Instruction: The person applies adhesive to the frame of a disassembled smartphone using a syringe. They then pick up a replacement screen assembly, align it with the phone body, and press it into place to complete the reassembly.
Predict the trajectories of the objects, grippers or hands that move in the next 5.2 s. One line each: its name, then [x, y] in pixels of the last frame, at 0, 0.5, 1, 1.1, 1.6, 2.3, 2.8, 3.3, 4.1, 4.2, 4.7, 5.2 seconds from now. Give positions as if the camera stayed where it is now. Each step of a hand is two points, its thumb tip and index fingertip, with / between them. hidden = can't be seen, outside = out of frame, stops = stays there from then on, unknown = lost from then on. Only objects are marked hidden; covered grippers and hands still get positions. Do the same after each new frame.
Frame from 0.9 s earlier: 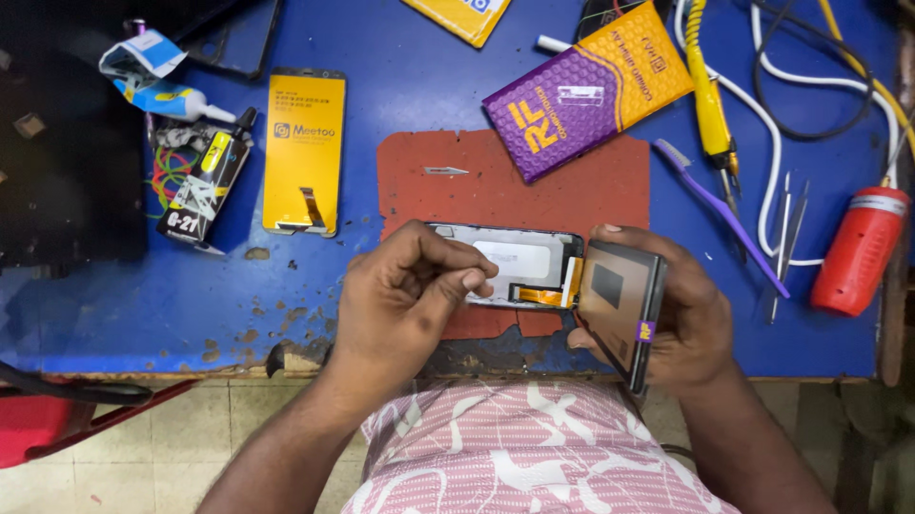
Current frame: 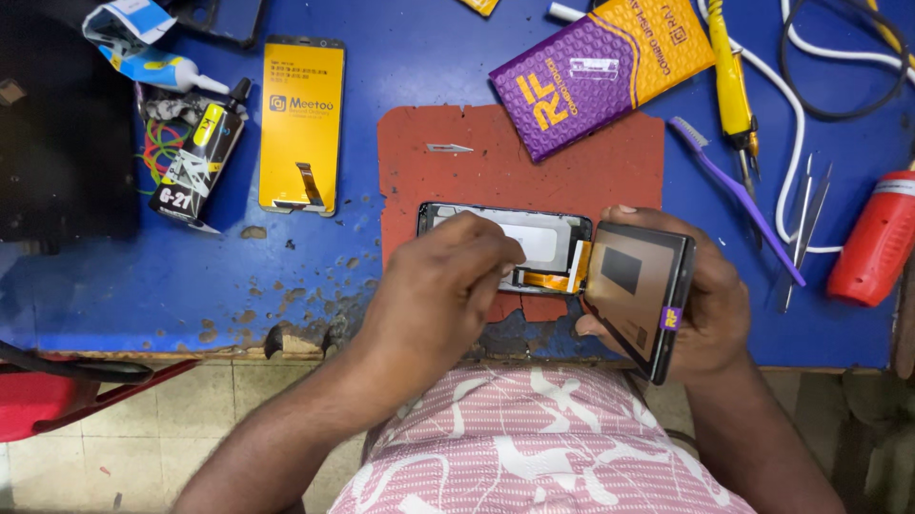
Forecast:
black RF replacement screen assembly: [638, 298] [638, 303] [637, 307] [636, 307] [640, 306] [640, 300] [645, 303] [641, 303] [520, 258] [511, 254] stops
left hand: [494, 274]/[516, 259] [503, 299]/[522, 288] [506, 298]/[521, 292] [503, 298]/[523, 289] [488, 305]/[520, 266] [485, 318]/[503, 288] [495, 322]/[510, 288] [481, 305]/[514, 275] [491, 331]/[474, 201] [478, 321]/[458, 198] [448, 303]/[439, 193] [451, 303]/[446, 192]
right hand: [582, 327]/[652, 244] [582, 326]/[635, 236] [581, 331]/[624, 243] [581, 331]/[629, 244] [582, 328]/[633, 250] [585, 329]/[643, 241] [585, 325]/[656, 244] [585, 329]/[653, 244] [559, 319]/[605, 205] [564, 314]/[606, 202] [565, 305]/[596, 206] [571, 307]/[600, 206]

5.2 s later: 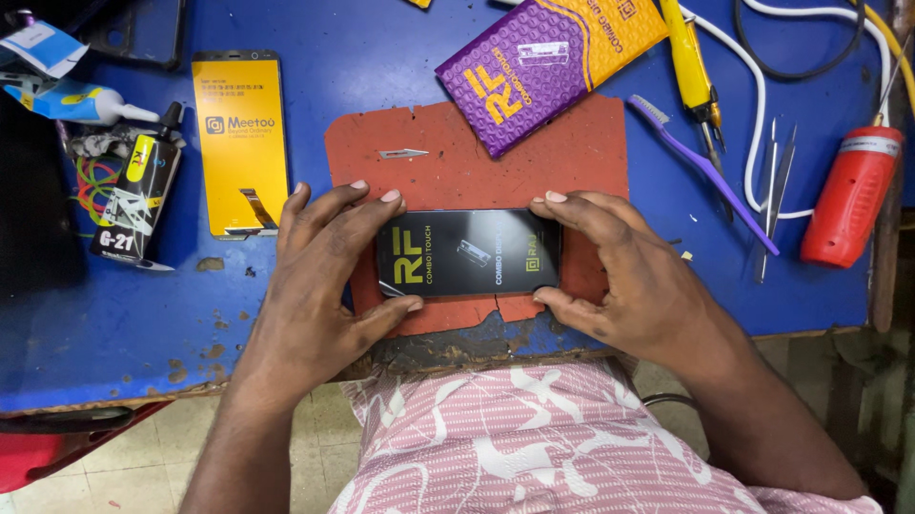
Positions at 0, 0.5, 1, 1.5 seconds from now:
left hand: [416, 311]/[394, 199] [416, 307]/[395, 195] [411, 289]/[359, 187] [415, 297]/[395, 203]
right hand: [539, 301]/[553, 197] [540, 304]/[529, 254] [539, 293]/[532, 261] [530, 288]/[538, 220]

